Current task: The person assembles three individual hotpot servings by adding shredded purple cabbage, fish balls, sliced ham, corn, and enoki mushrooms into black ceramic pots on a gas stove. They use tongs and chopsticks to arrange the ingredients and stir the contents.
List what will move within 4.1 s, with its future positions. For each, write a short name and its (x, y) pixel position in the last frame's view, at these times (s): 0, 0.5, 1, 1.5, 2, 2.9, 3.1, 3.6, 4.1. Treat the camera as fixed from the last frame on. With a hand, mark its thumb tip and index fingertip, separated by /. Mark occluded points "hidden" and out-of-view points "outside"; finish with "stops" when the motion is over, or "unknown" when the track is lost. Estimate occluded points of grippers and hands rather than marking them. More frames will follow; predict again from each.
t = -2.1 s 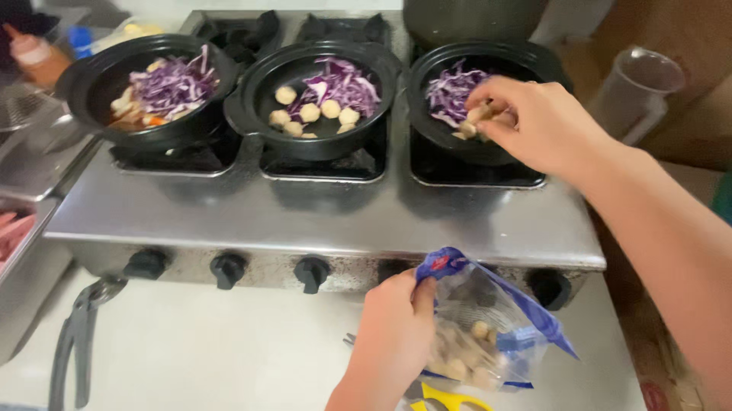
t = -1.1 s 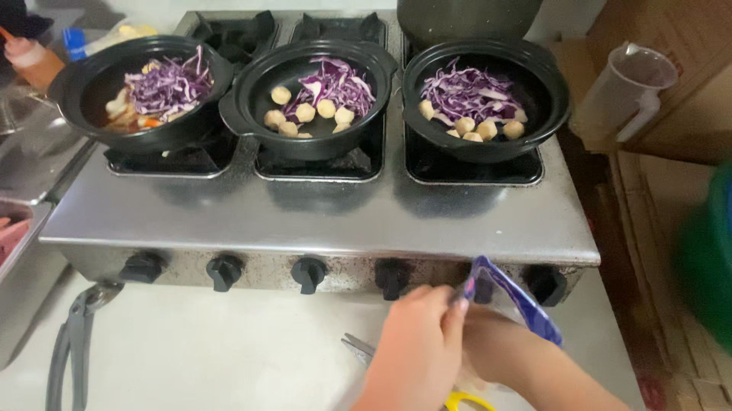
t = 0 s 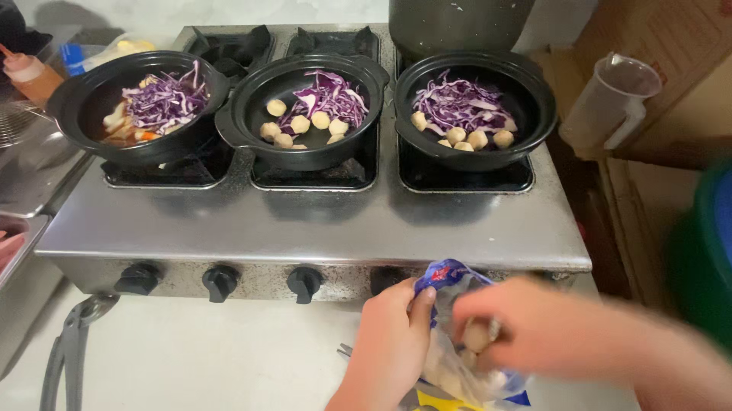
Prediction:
blue and clear bag of fish balls: (460, 342) (479, 339) (457, 335) (463, 339) (271, 371) outside outside outside outside
handful of fish balls: (478, 335) (472, 134) (472, 134) (472, 134) (472, 134) hidden hidden hidden hidden
bunch of pink ham slices: hidden hidden hidden hidden hidden hidden hidden (53, 271) (62, 256)
left hand: (430, 292)/(432, 291) (428, 297)/(429, 303) (425, 288)/(426, 295) (448, 312)/(434, 308) (259, 369)/(251, 332) outside outside outside outside
right hand: (487, 350)/(470, 335) (508, 111)/(497, 88) (483, 363)/(486, 355) (474, 313)/(502, 271) (323, 345)/(312, 331) (57, 272)/(19, 252) (60, 272)/(39, 251) (40, 285)/(36, 269) (53, 278)/(54, 254)

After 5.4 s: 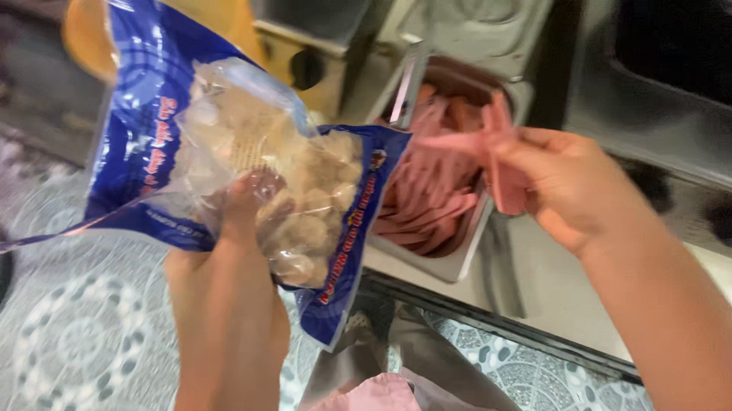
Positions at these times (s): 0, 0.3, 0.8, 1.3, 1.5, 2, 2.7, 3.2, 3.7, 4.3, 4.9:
blue and clear bag of fish balls: (252, 166) (375, 116) (588, 117) (416, 160) (316, 212) (216, 215) (240, 182) (228, 188) (234, 188) (233, 195) (472, 122)
bunch of pink ham slices: (499, 151) outside outside outside stops
bunch of pink ham slices: hidden hidden hidden hidden hidden hidden (435, 73) (453, 88) (407, 167) (409, 151) outside
left hand: (242, 186)/(256, 173) (371, 138)/(373, 132) (597, 145)/(561, 117) (416, 183)/(394, 161) (300, 231)/(287, 211) (241, 218)/(240, 204) (253, 199)/(255, 186) (250, 202)/(249, 186) (245, 207)/(252, 191) (249, 204)/(249, 189) (490, 136)/(469, 120)
right hand: (496, 142)/(484, 144) outside/(707, 107) outside outside (663, 115)/(655, 117) (406, 176)/(382, 109) (432, 80)/(417, 86) (450, 84)/(434, 87) (416, 180)/(407, 167) (413, 164)/(415, 171) outside

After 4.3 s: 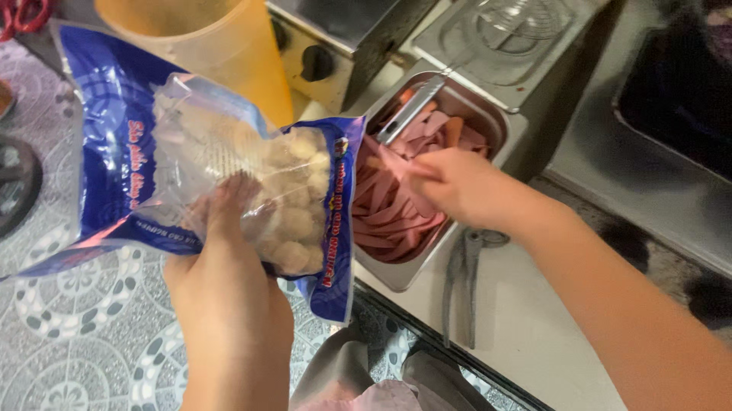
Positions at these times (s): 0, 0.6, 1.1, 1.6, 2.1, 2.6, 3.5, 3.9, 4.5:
blue and clear bag of fish balls: (215, 177) (462, 157) (477, 189) (338, 165) (181, 161) (207, 176) (212, 182) (221, 183) (350, 184)
bunch of pink ham slices: (406, 171) outside outside hidden hidden hidden hidden hidden outside
bunch of pink ham slices: hidden hidden hidden hidden hidden hidden (395, 165) (431, 129) outside
left hand: (226, 189)/(234, 175) (476, 175)/(463, 154) (494, 212)/(470, 186) (352, 185)/(341, 165) (196, 178)/(195, 166) (220, 187)/(224, 178) (225, 195)/(227, 182) (232, 196)/(231, 183) (379, 219)/(380, 193)
right hand: (411, 185)/(413, 193) outside outside (612, 154)/(612, 150) (404, 218)/(412, 164) (400, 210)/(400, 142) (393, 178)/(388, 154) (436, 153)/(439, 114) outside

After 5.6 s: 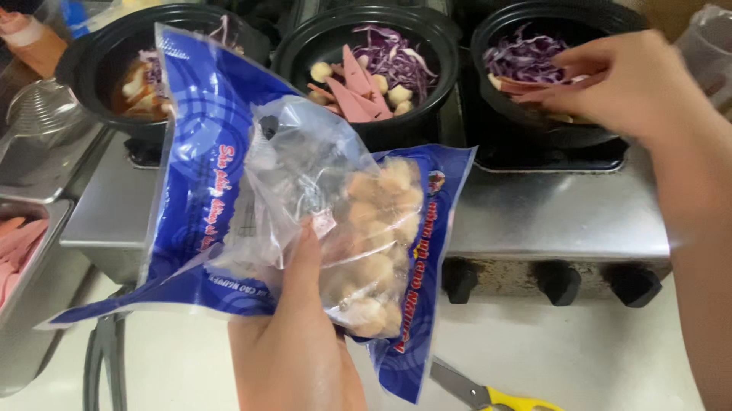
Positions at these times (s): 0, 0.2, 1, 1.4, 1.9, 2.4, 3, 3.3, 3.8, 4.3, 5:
blue and clear bag of fish balls: (300, 217) (267, 220) outside outside outside outside outside outside outside outside outside
bunch of pink ham slices: (535, 88) (536, 88) hidden hidden hidden hidden hidden hidden hidden (354, 192) (354, 192)
bunch of pink ham slices: hidden hidden hidden hidden (32, 280) (5, 287) outside outside outside (59, 318) (494, 155)
left hand: (309, 232)/(294, 199) (267, 243)/(258, 210) outside outside outside outside outside outside outside (12, 391)/(107, 336) (343, 330)/(369, 333)
right hand: (550, 96)/(565, 56) (559, 92)/(579, 68) outside/(3, 249) (93, 274)/(40, 262) (77, 274)/(56, 259) (57, 272)/(46, 264) outside outside outside (113, 328)/(139, 287) (462, 113)/(475, 89)

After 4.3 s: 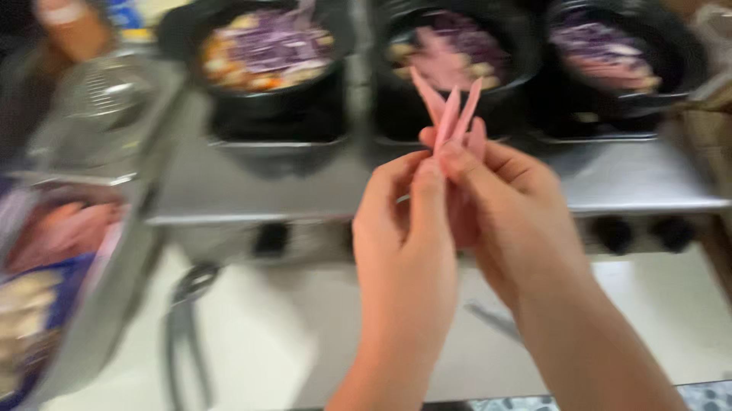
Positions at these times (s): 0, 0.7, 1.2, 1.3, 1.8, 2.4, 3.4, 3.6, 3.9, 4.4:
bunch of pink ham slices: (453, 126) (578, 90) hidden hidden hidden hidden hidden hidden hidden (665, 72)
piece of corn on the cob: hidden hidden hidden hidden hidden hidden outside outside (239, 32) (523, 82)
piece of corn on the cob: hidden hidden hidden hidden hidden hidden (245, 21) outside (233, 113) (499, 149)
left hand: (429, 169)/(438, 159) (586, 148)/(583, 163) (354, 154)/(374, 158) (279, 156)/(303, 160) (188, 31)/(190, 39) (266, 40)/(270, 38) outside outside (208, 63)/(237, 55) (505, 139)/(483, 97)
right hand: (454, 147)/(432, 139) (559, 57)/(568, 39) (374, 111)/(364, 92) (294, 128)/(280, 110) (186, 66)/(188, 50) (250, 84)/(262, 86) (210, 73)/(213, 79) (176, 41)/(189, 36) (243, 55)/(270, 22) (541, 87)/(547, 70)

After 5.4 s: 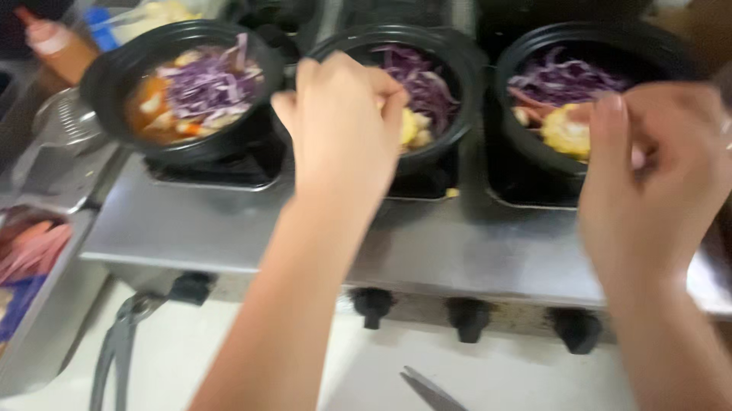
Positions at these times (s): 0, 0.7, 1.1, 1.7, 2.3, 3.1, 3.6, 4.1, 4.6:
metal serving tongs: hidden hidden hidden hidden hidden outside outside outside (424, 208)
left hand: (390, 102)/(388, 96) (202, 367)/(178, 329) (220, 377)/(217, 335) (167, 364)/(164, 355) (248, 399)/(277, 385) outside outside outside (436, 398)/(455, 381)
right hand: (601, 123)/(584, 132) (206, 373)/(214, 366) (196, 388)/(208, 375) (175, 368)/(189, 368) (337, 407)/(331, 397) outside outside outside (497, 279)/(499, 249)

